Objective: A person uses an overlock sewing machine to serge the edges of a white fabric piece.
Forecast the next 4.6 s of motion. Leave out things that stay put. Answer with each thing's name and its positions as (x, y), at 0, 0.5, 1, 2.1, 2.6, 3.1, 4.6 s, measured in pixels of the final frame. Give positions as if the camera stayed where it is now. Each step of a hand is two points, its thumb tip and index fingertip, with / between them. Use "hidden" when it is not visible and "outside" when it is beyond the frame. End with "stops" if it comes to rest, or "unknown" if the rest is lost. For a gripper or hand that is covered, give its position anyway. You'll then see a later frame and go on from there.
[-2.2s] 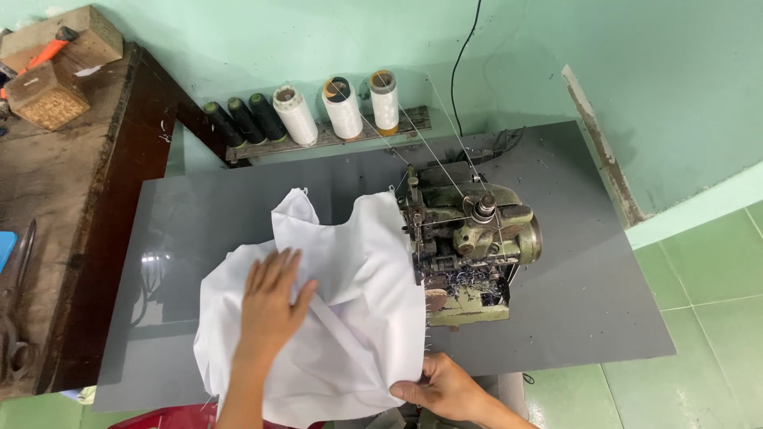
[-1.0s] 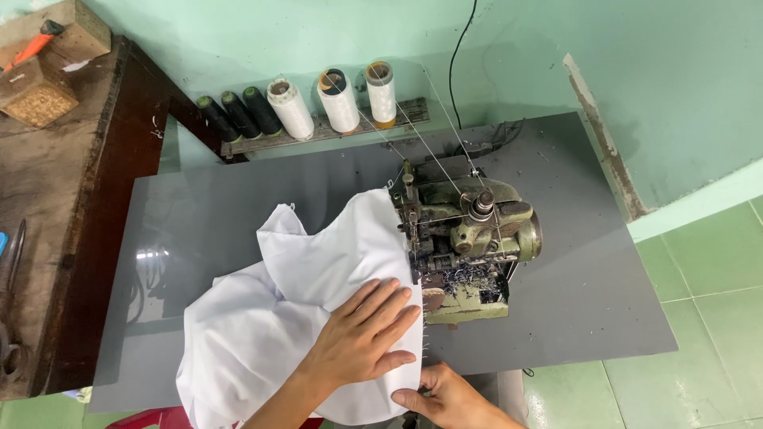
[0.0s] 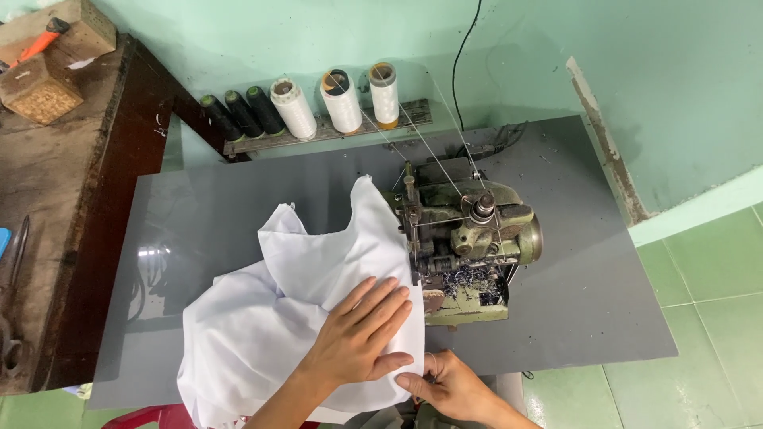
white fabric piece: (305, 312) (305, 310) (302, 310) (306, 308) (312, 305) (325, 315) (303, 303)
left hand: (412, 364)/(410, 305) (404, 336)/(407, 279) (396, 304)/(403, 257) (388, 247)/(391, 215) (316, 250)/(305, 218) (258, 289)/(248, 297) (392, 328)/(401, 273)
right hand: (399, 379)/(414, 393) (401, 371)/(408, 387) (402, 367)/(412, 383) (406, 361)/(411, 378) (405, 365)/(411, 370) (402, 395)/(389, 398) (400, 367)/(407, 384)

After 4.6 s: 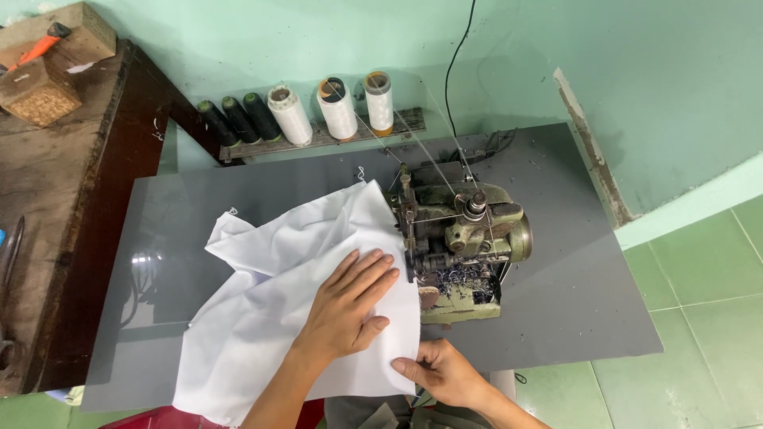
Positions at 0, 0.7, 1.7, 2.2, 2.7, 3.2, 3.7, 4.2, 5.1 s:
white fabric piece: (300, 300) (301, 293) (302, 286) (307, 280) (309, 277) (298, 272) (289, 281) (292, 304) (298, 304)
left hand: (388, 322)/(397, 270) (375, 277)/(389, 245) (407, 371)/(407, 307) (406, 377)/(411, 317) (396, 350)/(409, 296) (390, 318)/(403, 270) (382, 294)/(395, 259) (407, 363)/(389, 295) (440, 351)/(416, 282)
right hand: (395, 364)/(402, 380) (399, 351)/(401, 367) (403, 336)/(398, 344) (401, 332)/(391, 336) (390, 346)/(383, 351) (379, 356)/(373, 356) (330, 337)/(333, 347) (387, 402)/(398, 411) (408, 387)/(397, 383)

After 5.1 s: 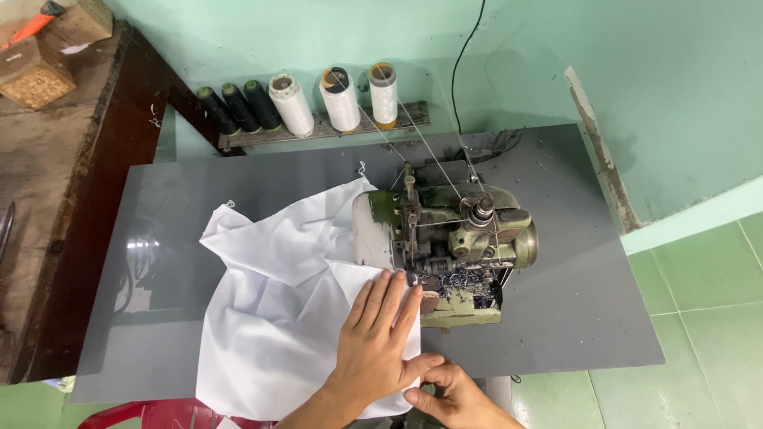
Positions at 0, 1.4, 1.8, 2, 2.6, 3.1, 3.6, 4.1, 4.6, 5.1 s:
white fabric piece: (296, 305) (309, 296) (312, 293) (315, 289) (317, 290) (327, 304) (308, 313) (302, 309) (308, 307) (305, 297)
left hand: (442, 361)/(419, 288) (395, 278)/(395, 239) (395, 256)/(394, 225) (393, 246)/(393, 217) (347, 225)/(347, 192) (257, 286)/(250, 285) (315, 300)/(298, 270) (393, 343)/(400, 310) (388, 322)/(403, 288) (383, 290)/(400, 262)
right hand: (407, 393)/(395, 388) (411, 366)/(425, 378) (411, 361)/(424, 373) (412, 356)/(422, 370) (413, 345)/(418, 358) (390, 388)/(377, 386) (399, 390)/(389, 389) (406, 394)/(408, 404) (405, 385)/(425, 398) (403, 369)/(400, 381)

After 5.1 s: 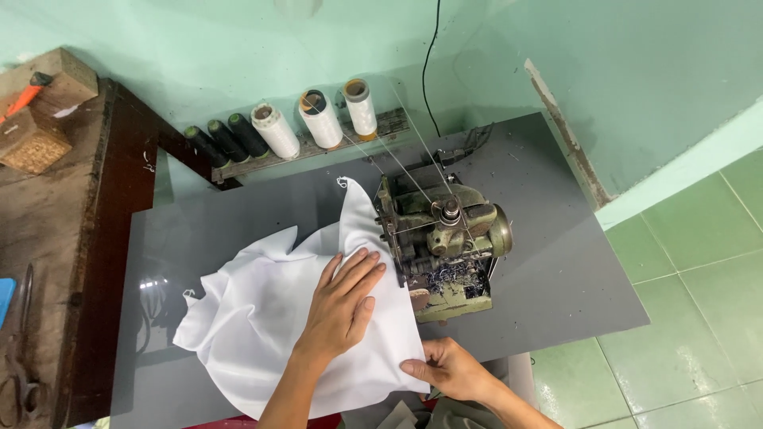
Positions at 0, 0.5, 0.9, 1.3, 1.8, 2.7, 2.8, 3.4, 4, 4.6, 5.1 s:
white fabric piece: (304, 312) (298, 324) (300, 338) (297, 318) (297, 308) (298, 304) (300, 305) (299, 307) (304, 306) (297, 307) (290, 303)
left hand: (371, 296)/(385, 267) (370, 285)/(382, 261) (374, 287)/(382, 261) (372, 279)/(378, 248) (374, 269)/(373, 226) (374, 323)/(386, 285) (374, 318)/(386, 282) (369, 293)/(379, 262) (409, 380)/(405, 323) (389, 360)/(400, 304) (388, 332)/(393, 282)
right hand: (403, 364)/(403, 376) (403, 365)/(408, 376) (403, 369)/(415, 382) (404, 368)/(408, 375) (400, 358)/(429, 369) (397, 354)/(398, 369) (396, 351)/(399, 369) (395, 339)/(389, 345) (391, 343)/(388, 348) (377, 388)/(404, 391) (382, 370)/(398, 374)

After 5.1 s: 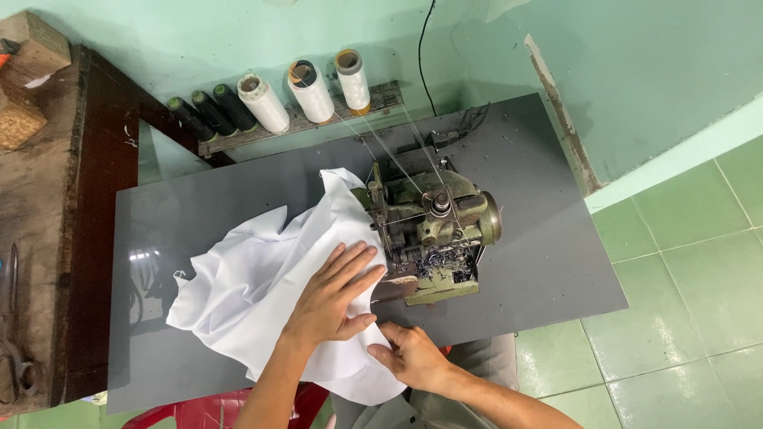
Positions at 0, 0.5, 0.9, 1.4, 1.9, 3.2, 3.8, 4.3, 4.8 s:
white fabric piece: (281, 286) (283, 288) (284, 296) (287, 296) (286, 297) (302, 290) (305, 284) (299, 285) (293, 286)
left hand: (378, 316)/(384, 267) (373, 299)/(370, 254) (388, 337)/(369, 284) (417, 323)/(393, 279) (411, 317)/(389, 281) (373, 272)/(370, 227) (360, 224)/(344, 199) (362, 277)/(364, 240) (357, 223)/(350, 221)
right hand: (372, 348)/(388, 352) (373, 344)/(369, 344) (405, 372)/(418, 375) (422, 363)/(423, 368) (419, 357)/(436, 363) (410, 351)/(408, 359) (388, 345)/(384, 359) (381, 334)/(382, 356) (374, 321)/(378, 347)

